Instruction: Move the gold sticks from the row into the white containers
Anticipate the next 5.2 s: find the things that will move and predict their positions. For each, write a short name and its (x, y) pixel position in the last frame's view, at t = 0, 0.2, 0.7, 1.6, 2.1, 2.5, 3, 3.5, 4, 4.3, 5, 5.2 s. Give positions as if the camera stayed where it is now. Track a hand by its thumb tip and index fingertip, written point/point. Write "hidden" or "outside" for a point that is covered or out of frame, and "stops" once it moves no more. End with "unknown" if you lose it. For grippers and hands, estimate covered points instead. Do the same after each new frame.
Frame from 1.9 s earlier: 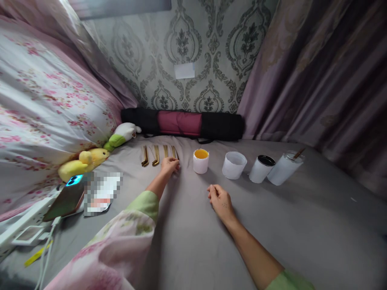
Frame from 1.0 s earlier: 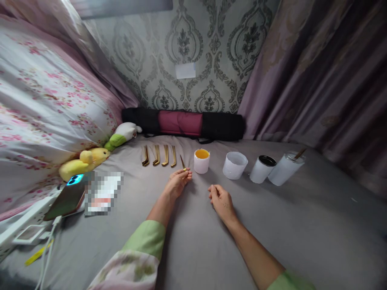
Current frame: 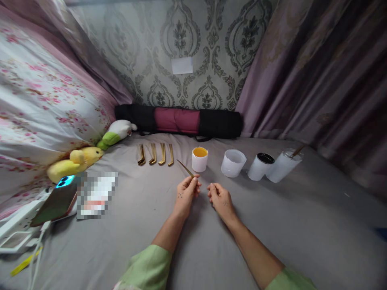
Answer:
gold bent stick: (186, 169) (186, 168) (196, 163) (219, 172) (222, 178) (222, 179) (225, 179) (226, 180) (227, 181) (227, 182) (225, 186) (226, 186)
left hand: (197, 179)/(200, 176) (198, 181)/(200, 177) (202, 187)/(207, 181) (202, 195)/(209, 190) (205, 196)/(210, 193) (205, 196)/(210, 193) (207, 194)/(209, 188) (208, 189)/(211, 190) (207, 191)/(210, 190) (209, 193)/(211, 192) stops
right hand: (211, 185)/(207, 190) (212, 184)/(208, 189) (215, 183)/(210, 186) (218, 184)/(214, 182) (218, 184)/(214, 182) (217, 183)/(214, 183) (219, 182)/(217, 182) (220, 183)/(217, 182) (222, 183)/(219, 183) (224, 182)/(220, 183) (249, 175)/(241, 175) (254, 174)/(246, 175)

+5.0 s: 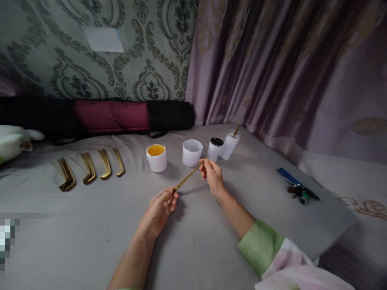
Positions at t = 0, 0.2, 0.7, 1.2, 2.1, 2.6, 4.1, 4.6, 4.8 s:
gold bent stick: (188, 176) (189, 176) (191, 177) (207, 169) (264, 121) hidden (241, 129) stops
left hand: (175, 191)/(177, 188) (175, 191)/(177, 188) (175, 192)/(176, 189) (171, 190)/(174, 186) (164, 189)/(168, 184) stops
right hand: (207, 160)/(200, 162) (210, 158)/(204, 160) (212, 159)/(207, 161) (230, 150)/(225, 154) (291, 106)/(285, 107) unknown

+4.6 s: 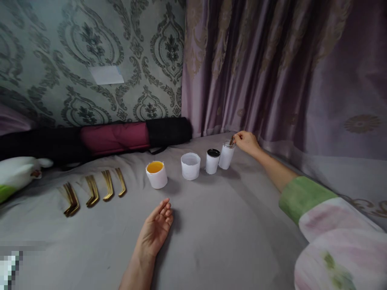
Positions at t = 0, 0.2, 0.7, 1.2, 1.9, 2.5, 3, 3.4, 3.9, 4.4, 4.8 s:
left hand: (165, 205)/(168, 200) (165, 205)/(168, 200) (166, 205)/(168, 200) (165, 205)/(168, 200) (165, 205)/(168, 200) (165, 203)/(167, 200) (162, 202)/(166, 200) (162, 202)/(166, 200) (163, 202)/(167, 200) (163, 203)/(167, 201) (153, 200)/(154, 199)
right hand: (236, 136)/(233, 138) (235, 137)/(233, 141) (236, 136)/(234, 137) (235, 136)/(233, 137) (236, 135)/(234, 137) (242, 135)/(238, 137) (234, 149)/(233, 152) (209, 169)/(209, 173) (190, 181)/(189, 186) (187, 185)/(185, 190) (187, 185)/(186, 190)

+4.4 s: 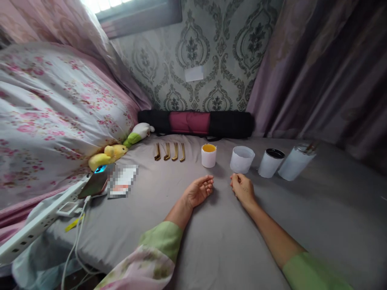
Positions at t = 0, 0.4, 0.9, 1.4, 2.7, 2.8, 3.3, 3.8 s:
left hand: (209, 177)/(212, 178) (202, 172)/(202, 172) (184, 161)/(182, 163) unknown

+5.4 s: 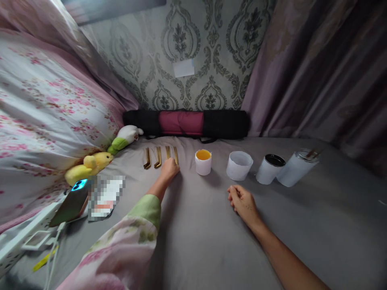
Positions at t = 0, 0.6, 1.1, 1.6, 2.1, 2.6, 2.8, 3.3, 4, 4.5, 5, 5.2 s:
gold bent stick: hidden hidden hidden hidden hidden (176, 154) (177, 155) (181, 159) (183, 165) (186, 171) (193, 169) (199, 170)
left hand: (176, 166)/(176, 166) (178, 164)/(176, 166) (177, 163)/(176, 166) (176, 163)/(176, 166) (176, 162)/(176, 164) (176, 159)/(178, 161) (178, 160)/(179, 161) (184, 167)/(185, 164) (190, 173)/(191, 170) (196, 184)/(199, 181) (205, 196)/(204, 189) (206, 201)/(207, 192)

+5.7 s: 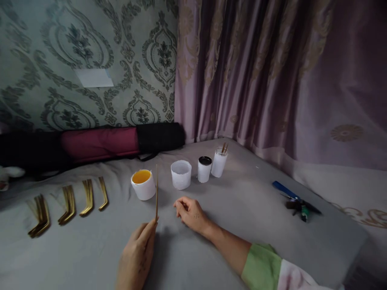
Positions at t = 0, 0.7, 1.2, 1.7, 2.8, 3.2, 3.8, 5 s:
gold bent stick: (157, 195) (166, 195) (171, 197) (172, 203) (176, 200) (178, 199) (179, 199) (174, 208)
left hand: (155, 234)/(161, 220) (153, 231)/(160, 217) (153, 231)/(160, 219) (154, 231)/(162, 220) (155, 225)/(158, 219) (154, 221)/(161, 219) (159, 226)/(163, 222) (157, 228)/(160, 224)
right hand: (177, 202)/(174, 208) (173, 208)/(170, 208) (170, 210)/(168, 205) (171, 207)/(168, 205) (174, 203)/(173, 202) (174, 204)/(173, 203) (174, 205)/(173, 204) (194, 186)/(188, 189)

